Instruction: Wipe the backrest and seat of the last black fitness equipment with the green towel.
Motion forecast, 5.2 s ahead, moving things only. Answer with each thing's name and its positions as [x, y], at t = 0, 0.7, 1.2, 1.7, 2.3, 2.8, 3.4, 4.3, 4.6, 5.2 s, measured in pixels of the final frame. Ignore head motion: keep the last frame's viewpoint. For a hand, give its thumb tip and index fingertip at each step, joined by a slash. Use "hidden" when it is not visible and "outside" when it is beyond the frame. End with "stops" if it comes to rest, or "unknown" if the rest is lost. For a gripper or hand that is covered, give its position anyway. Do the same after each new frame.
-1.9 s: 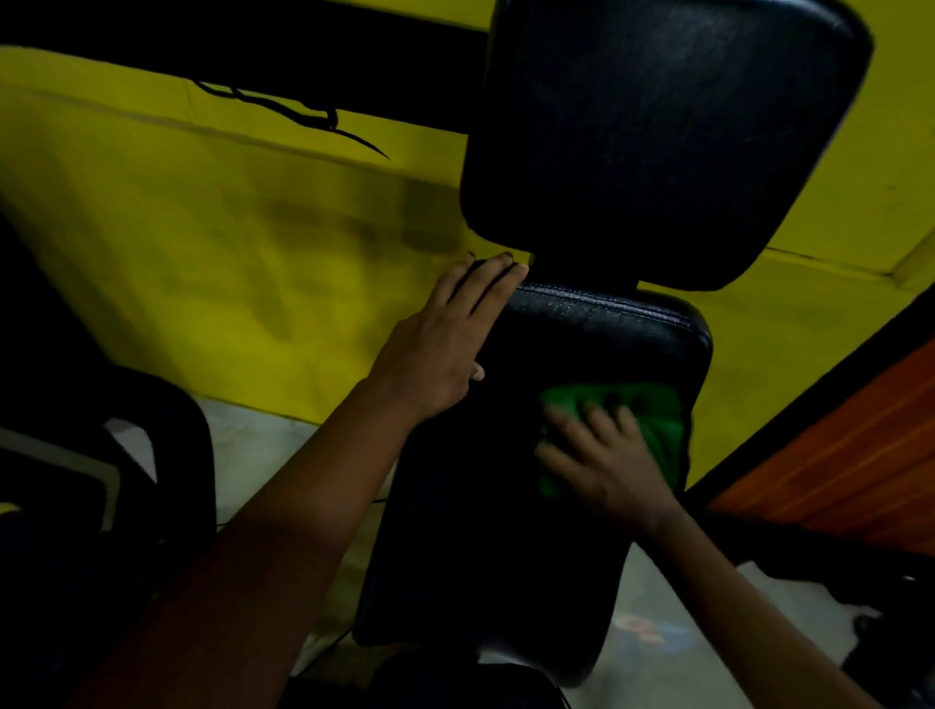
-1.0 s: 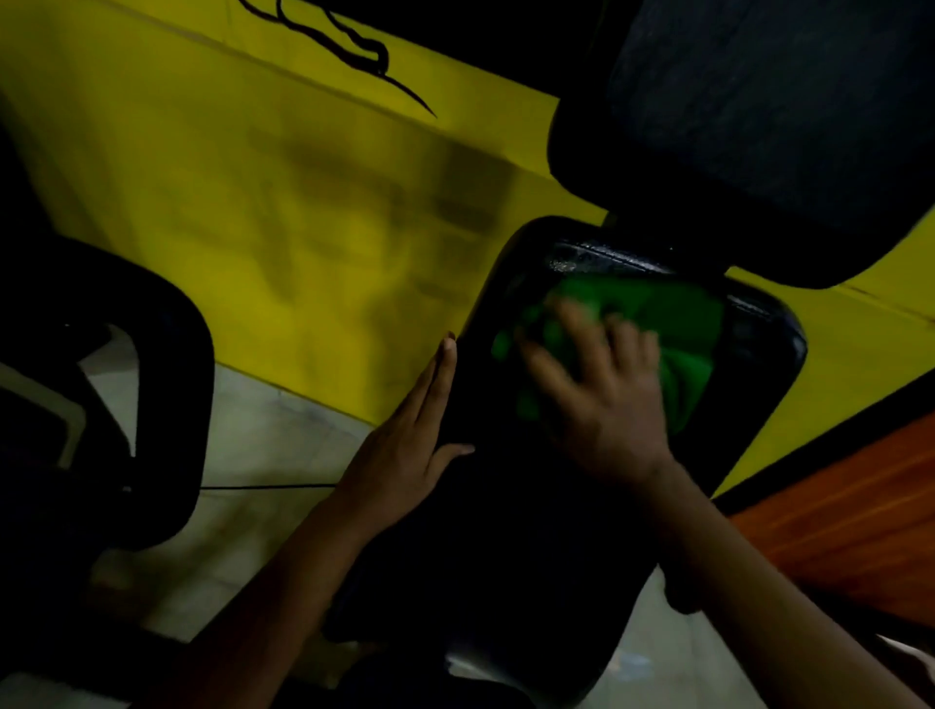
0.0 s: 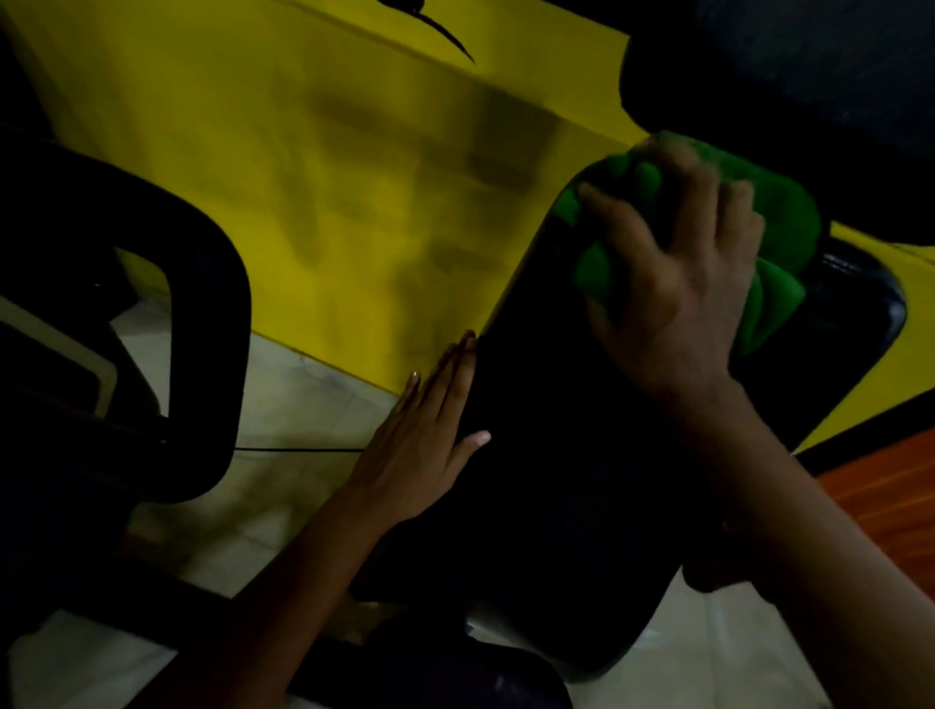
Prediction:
green towel: [690, 237] [575, 437] [540, 455] [508, 478] [551, 509] [616, 560] [647, 585] [667, 576] [625, 641] [627, 634]
left hand: [490, 430]/[475, 350] [592, 265]/[652, 210] [604, 269]/[658, 211] [606, 270]/[660, 208] [603, 275]/[662, 212] [590, 344]/[659, 307] [593, 362]/[658, 313] [562, 456]/[613, 417] [557, 470]/[604, 429] [541, 495]/[580, 453]
right hand: [593, 245]/[607, 184] [508, 468]/[494, 451] [476, 479]/[463, 469] [453, 485]/[443, 477] [503, 524]/[489, 517] [563, 579]/[544, 556] [598, 606]/[577, 569] [609, 584]/[606, 555] [582, 652]/[558, 624] [574, 634]/[562, 617]

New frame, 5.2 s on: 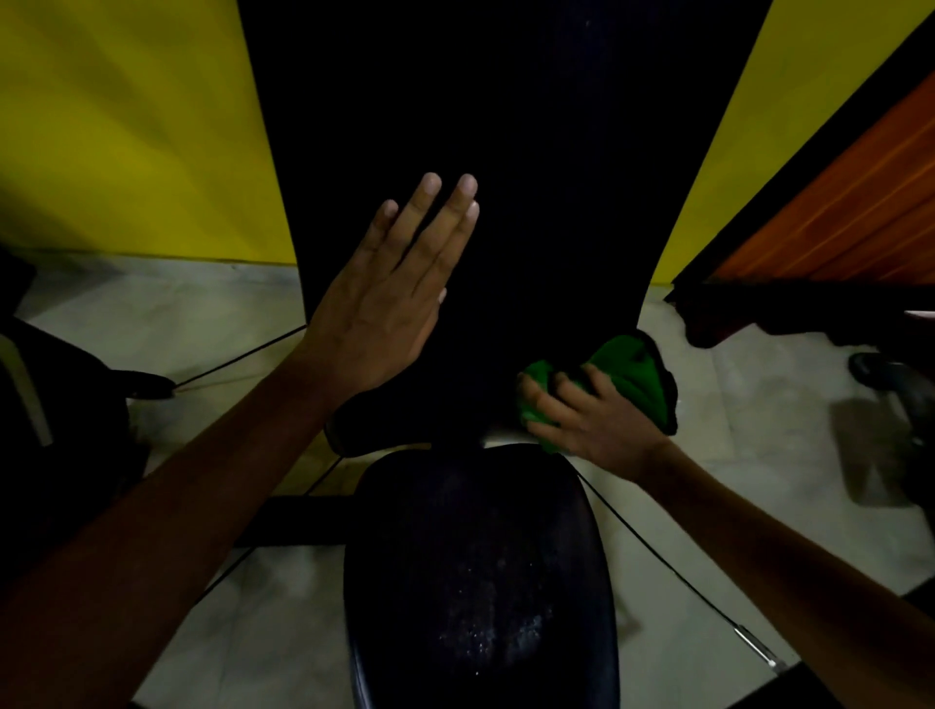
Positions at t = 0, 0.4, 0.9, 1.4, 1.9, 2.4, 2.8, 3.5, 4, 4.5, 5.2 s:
green towel: [599, 389] [600, 339] [563, 340] [508, 365] [470, 387] [434, 400] [383, 399] [443, 413] [505, 387] [555, 390] [623, 446]
left hand: [444, 271]/[465, 194] [431, 291]/[463, 224] [404, 260]/[443, 202] [380, 241]/[417, 181] [359, 229]/[387, 160] [350, 222]/[378, 157] [341, 220]/[375, 160] [346, 329]/[360, 261] [403, 495]/[389, 459] [434, 507]/[412, 475] [475, 516]/[451, 478]
right hand: [542, 407]/[533, 398] [542, 352]/[516, 325] [499, 343]/[474, 313] [459, 382]/[427, 370] [421, 406]/[403, 403] [393, 425]/[372, 423] [334, 429]/[328, 430] [408, 437]/[394, 435] [462, 417]/[444, 407] [508, 423]/[491, 410] [569, 461]/[550, 432]

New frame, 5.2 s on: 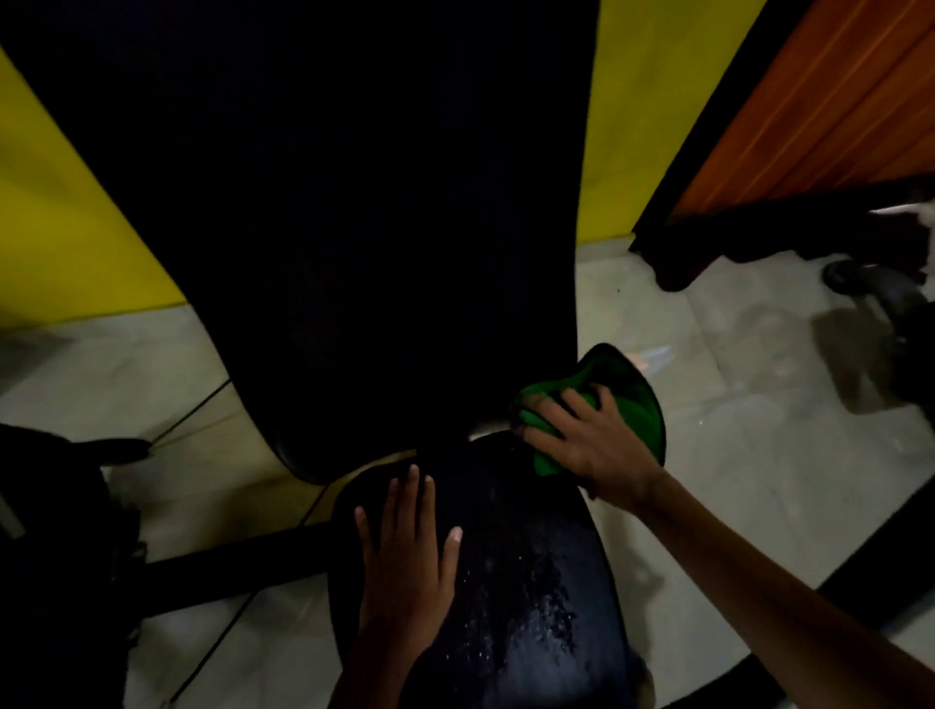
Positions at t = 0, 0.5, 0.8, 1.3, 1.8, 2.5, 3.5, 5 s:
green towel: [593, 414] [631, 24] outside outside outside [629, 34] [604, 209] [583, 413]
left hand: [454, 518]/[427, 483] outside outside outside outside outside [488, 263]/[477, 188] [503, 346]/[491, 285]
right hand: [541, 440]/[517, 415] outside outside outside outside outside [604, 160]/[602, 153] [588, 371]/[584, 372]

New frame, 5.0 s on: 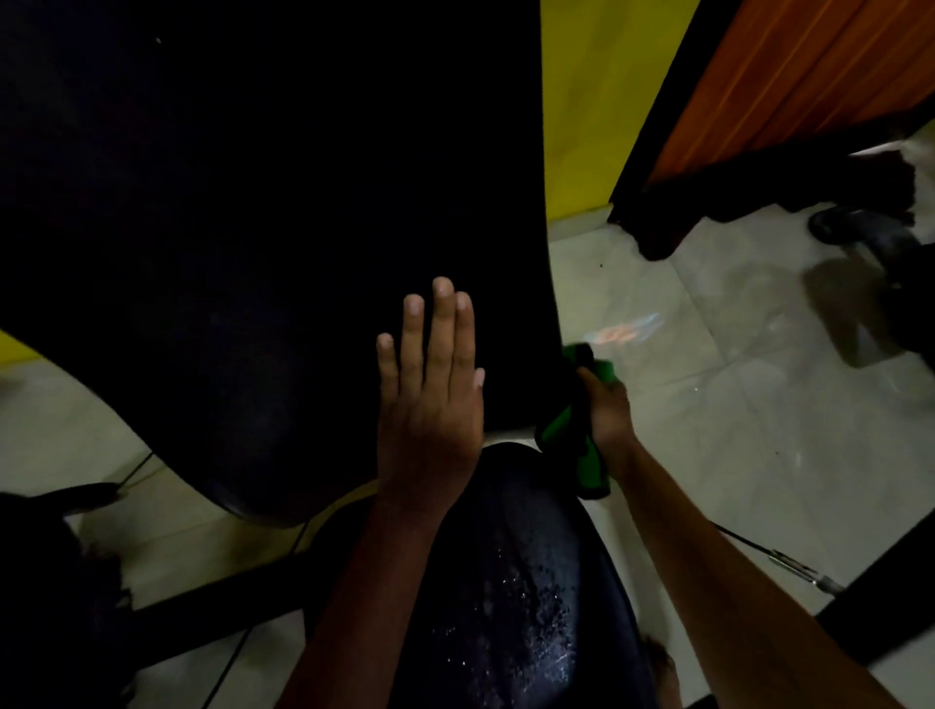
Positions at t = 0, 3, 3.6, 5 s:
green towel: [576, 420] [119, 349] [163, 423] [179, 474]
left hand: [475, 362]/[448, 297] [272, 528]/[163, 509] [311, 544]/[214, 534] [343, 573]/[313, 535]
right hand: [577, 371]/[572, 375] [143, 447]/[151, 405] [185, 498]/[192, 465] [192, 543]/[175, 519]

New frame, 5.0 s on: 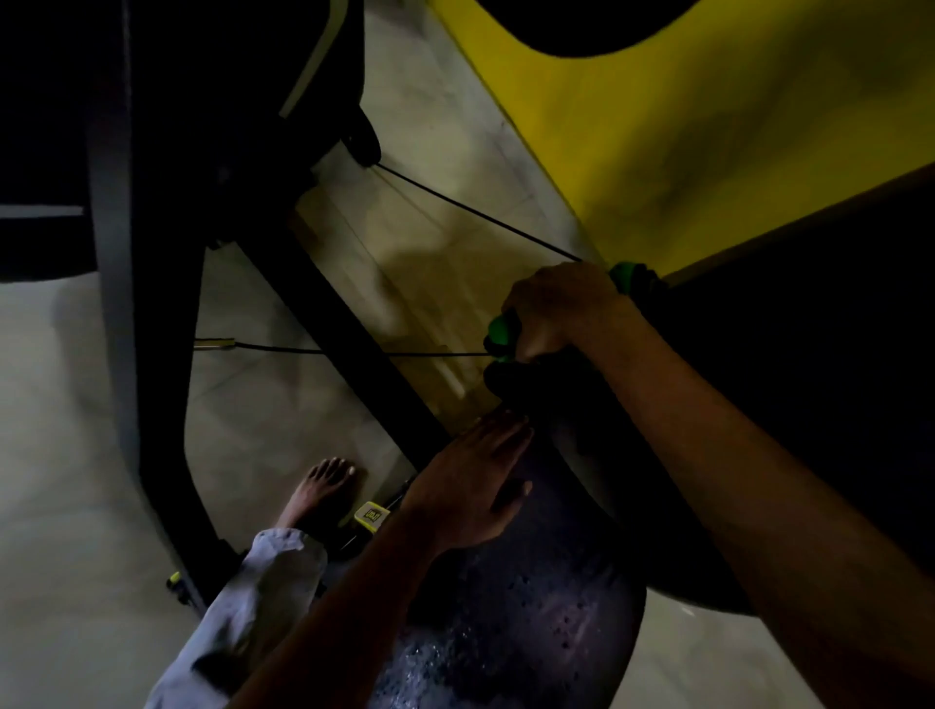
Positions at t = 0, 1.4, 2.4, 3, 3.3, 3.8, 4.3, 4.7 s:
green towel: [573, 314] [633, 662] outside [541, 564] [465, 618] [468, 673] outside outside
left hand: [528, 480]/[524, 427] [505, 463]/[516, 425] [522, 491]/[534, 456] [523, 464]/[527, 450] [527, 472]/[527, 448] [527, 498]/[554, 467] [510, 534]/[541, 499] [504, 548]/[535, 514]
right hand: [519, 347]/[516, 315] [588, 644]/[622, 597] [519, 678]/[542, 627] [485, 540]/[500, 497] [380, 659]/[396, 572] outside/[394, 627] outside/[404, 662] outside/[432, 676]

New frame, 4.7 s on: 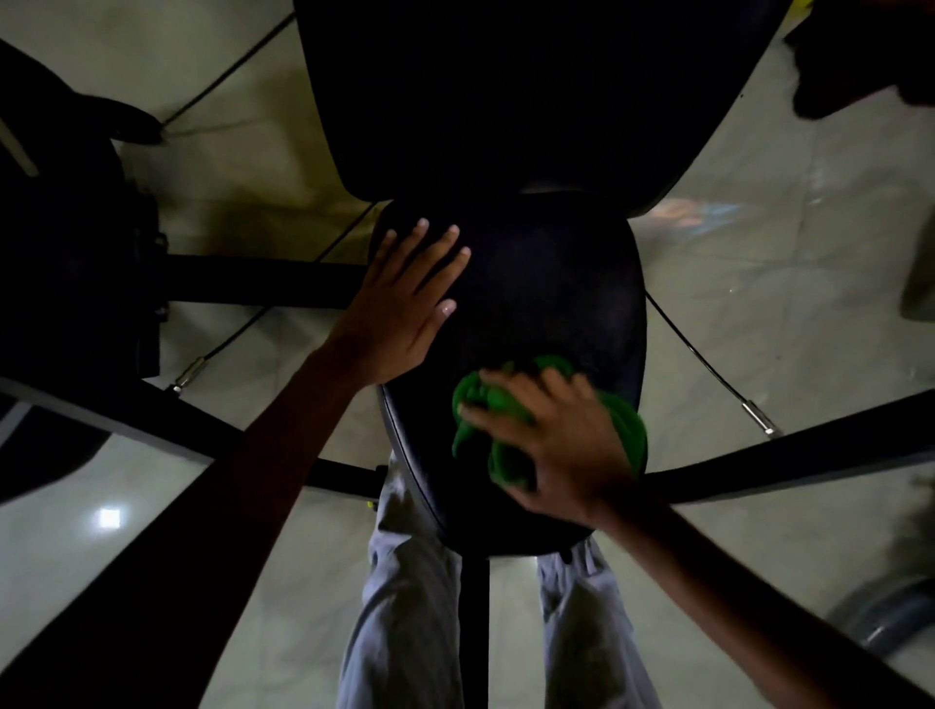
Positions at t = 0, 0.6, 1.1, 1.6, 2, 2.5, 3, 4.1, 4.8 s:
green towel: [546, 421] [511, 506] [584, 505] [647, 351] [640, 277] [654, 310] [645, 398] [631, 459] [604, 341]
left hand: [449, 297]/[459, 251] [449, 299]/[461, 253] [463, 307]/[469, 260] [557, 287]/[549, 247] [559, 287]/[552, 243] [559, 285]/[553, 239] [559, 285]/[556, 239] [529, 376]/[522, 325] [512, 418]/[497, 366]
right hand: [489, 491]/[461, 414] [477, 595]/[431, 536] [519, 541]/[523, 460] [608, 325]/[638, 287] [618, 227]/[640, 205] [628, 275]/[644, 248] [630, 353]/[653, 326] [607, 435]/[632, 387] [559, 355]/[578, 298]

